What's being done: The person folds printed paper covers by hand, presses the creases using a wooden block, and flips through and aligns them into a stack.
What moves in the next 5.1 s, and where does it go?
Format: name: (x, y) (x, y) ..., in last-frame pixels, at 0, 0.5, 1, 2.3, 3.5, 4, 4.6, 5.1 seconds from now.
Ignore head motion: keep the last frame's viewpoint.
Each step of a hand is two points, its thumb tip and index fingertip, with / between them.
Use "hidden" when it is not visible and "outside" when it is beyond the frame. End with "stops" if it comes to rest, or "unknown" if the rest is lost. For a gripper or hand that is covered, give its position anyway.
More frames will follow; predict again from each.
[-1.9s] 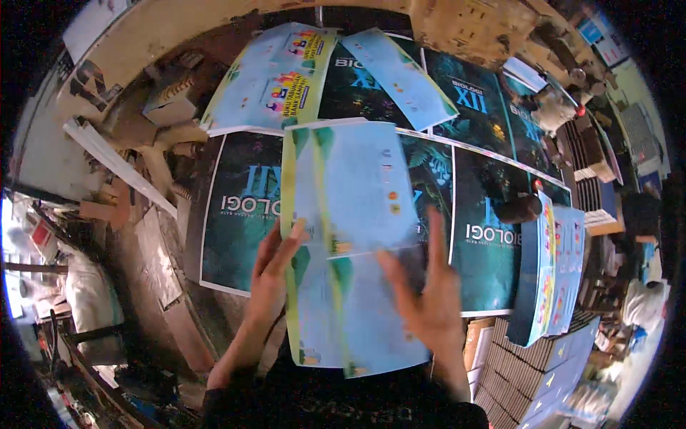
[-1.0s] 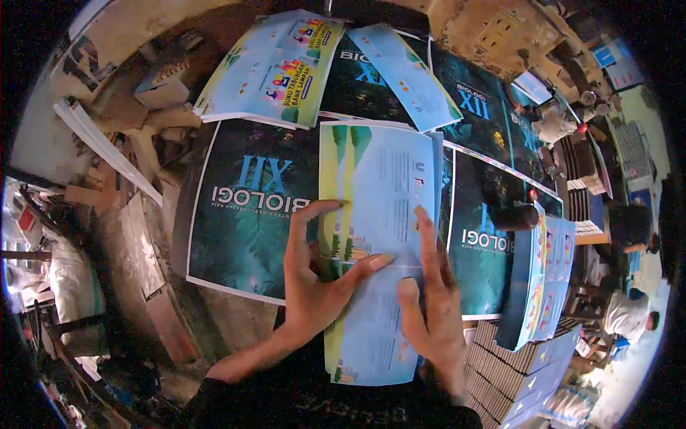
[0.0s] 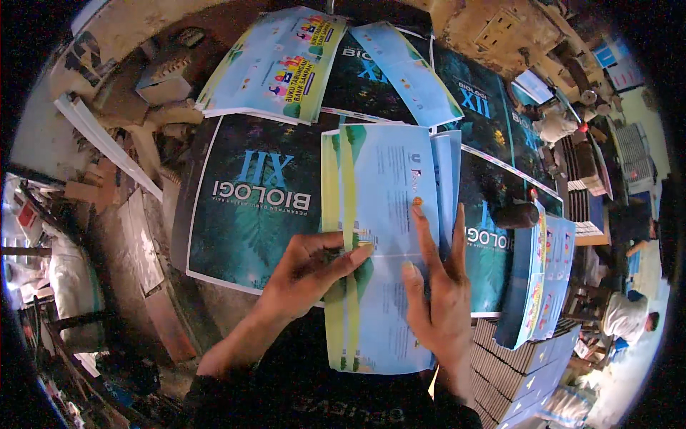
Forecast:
thin bunch of folded blue covers: (386, 251) (367, 246) (366, 243) (385, 243) (446, 228) (430, 232) (431, 243) (437, 238)
unfolded printed cover sheet: hidden hidden hidden hidden (274, 87) (286, 71) stops
left hand: (360, 257)/(355, 241) (304, 232)/(309, 232) (324, 244)/(325, 225) (321, 244)/(317, 250) (238, 58)/(224, 30) (401, 214)/(429, 172) (395, 240)/(427, 212) (412, 237)/(439, 213)
right hand: (411, 264)/(424, 212) (452, 252)/(463, 214) (447, 257)/(458, 221) (426, 268)/(449, 216) (446, 261)/(489, 223) (433, 237)/(445, 187) (440, 275)/(459, 244) (602, 106)/(622, 101)

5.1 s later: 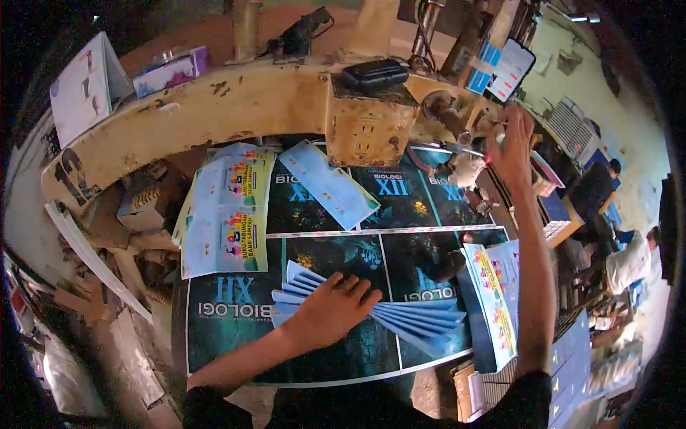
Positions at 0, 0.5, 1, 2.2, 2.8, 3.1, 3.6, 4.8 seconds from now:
thin bunch of folded blue covers: (377, 311) (374, 312) (363, 309) (369, 314) (361, 320) (379, 344) (520, 284) hidden
left hand: (356, 317)/(373, 291) (360, 315)/(375, 294) (338, 314)/(356, 293) (264, 291)/(281, 281) (274, 294)/(270, 280) (293, 295)/(285, 273) (484, 314)/(518, 314) (469, 297)/(497, 279)
right hand: (488, 129)/(505, 108) (502, 101)/(518, 84) (370, 332)/(368, 311) (441, 333)/(437, 321) (417, 342)/(430, 333) (438, 376)/(451, 362) (493, 364)/(510, 343) (510, 357)/(519, 325)

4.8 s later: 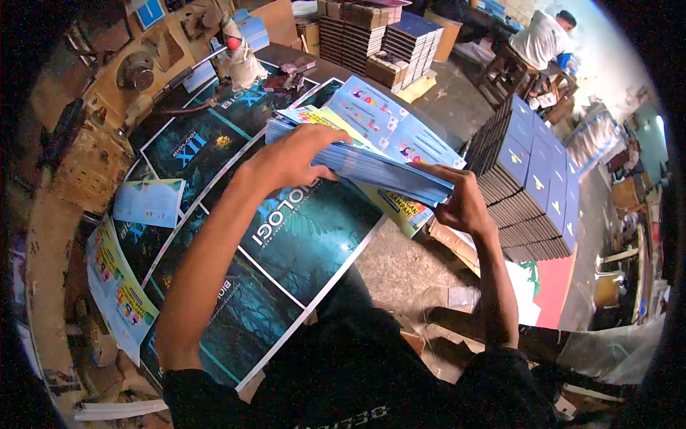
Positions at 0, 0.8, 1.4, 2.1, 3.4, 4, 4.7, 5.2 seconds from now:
thick stack of folded blue covers: (362, 164) (344, 180) (255, 269) (255, 269) (254, 286) (262, 310) (257, 305) (253, 306)
loose printed cover sheet: hidden hidden hidden (430, 85) (354, 169) stops
left hand: (330, 181)/(347, 139) (251, 206)/(254, 149) (234, 328)/(192, 278) (224, 320)/(197, 274) (219, 348)/(200, 328) (202, 353)/(198, 339) (263, 337)/(216, 292) (239, 334)/(219, 302)
right hand: (437, 208)/(416, 167) (443, 184)/(473, 131) (303, 253)/(307, 210) (498, 175)/(500, 161) (314, 287)/(303, 215) (322, 319)/(286, 208) (281, 305)/(236, 274) (272, 308)/(239, 292)

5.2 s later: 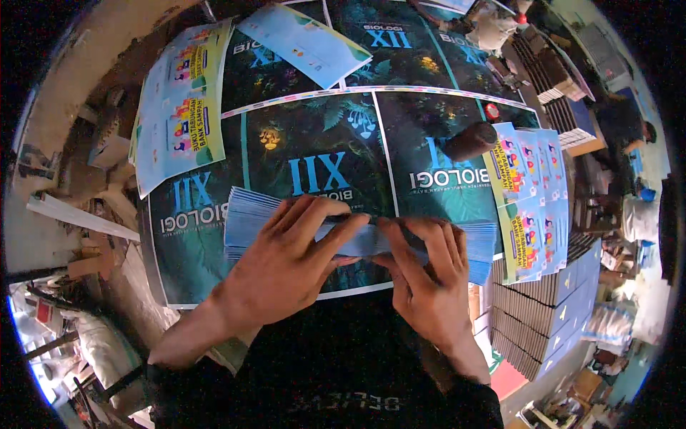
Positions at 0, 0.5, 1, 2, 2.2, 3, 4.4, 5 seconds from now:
thick stack of folded blue covers: (362, 238) (370, 241) (365, 234) (373, 234) (378, 230) (349, 245) (364, 249) (363, 248)
left hand: (341, 262)/(360, 217) (336, 257)/(362, 223) (301, 249)/(320, 209) (219, 230)/(241, 198) (275, 239)/(287, 190) (350, 246)/(379, 228) (351, 249)/(383, 235) (356, 247)/(391, 231)
right hand: (395, 261)/(389, 224) (407, 263)/(410, 229) (428, 255)/(433, 227) (469, 267)/(478, 240) (468, 258)/(472, 237) (383, 367)/(402, 315) (407, 291)/(403, 254) (418, 282)/(406, 249)

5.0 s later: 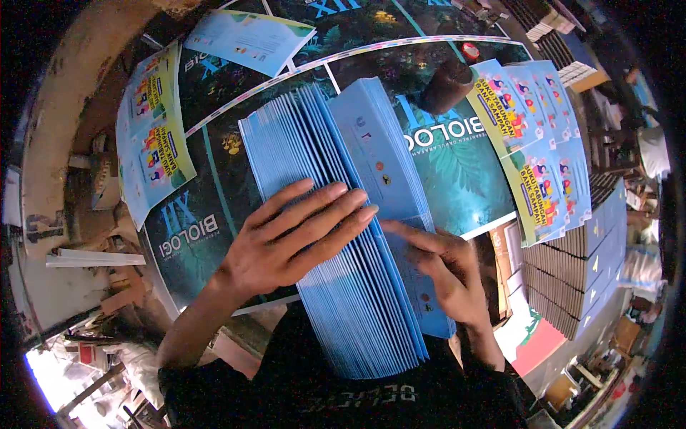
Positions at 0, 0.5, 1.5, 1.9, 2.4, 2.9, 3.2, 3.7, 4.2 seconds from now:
thick stack of folded blue covers: (338, 238) (335, 235) (347, 235) (350, 234) (352, 233) (357, 229) (359, 228) (362, 228) (367, 226)
left hand: (332, 238)/(364, 214) (329, 241)/(356, 217) (331, 232)/(359, 212) (329, 230)/(356, 217) (331, 234)/(359, 210) (330, 231)/(353, 209) (327, 229)/(350, 213) (330, 228)/(354, 207) (329, 227)/(350, 207)
right hand: (408, 266)/(390, 230) (403, 262)/(398, 211) (380, 284)/(381, 229) (395, 266)/(390, 220) (372, 295)/(375, 233) (381, 286)/(376, 237) (377, 293)/(377, 237) (378, 291)/(373, 235) (387, 285)/(380, 239)

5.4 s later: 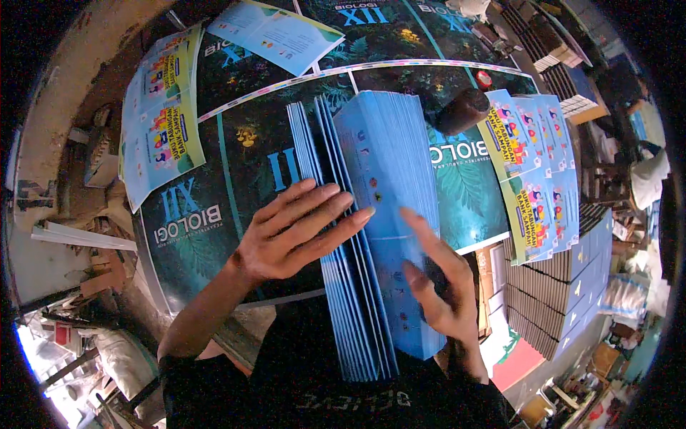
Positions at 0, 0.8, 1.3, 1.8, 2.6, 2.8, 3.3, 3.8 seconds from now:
thick stack of folded blue covers: (384, 232) (389, 230) (388, 229) (392, 233) (399, 213) (451, 189) (446, 177) (435, 205)
single folded blue and yellow cover: hidden hidden hidden (339, 250) (303, 217) (231, 139) (240, 78) (291, 47)
left hand: (335, 224)/(361, 216) (336, 226)/(361, 214) (337, 228)/(356, 216) (338, 229)/(360, 215) (274, 196)/(301, 184) (193, 146)/(215, 119) (200, 91)/(215, 60) (446, 232)/(506, 189)

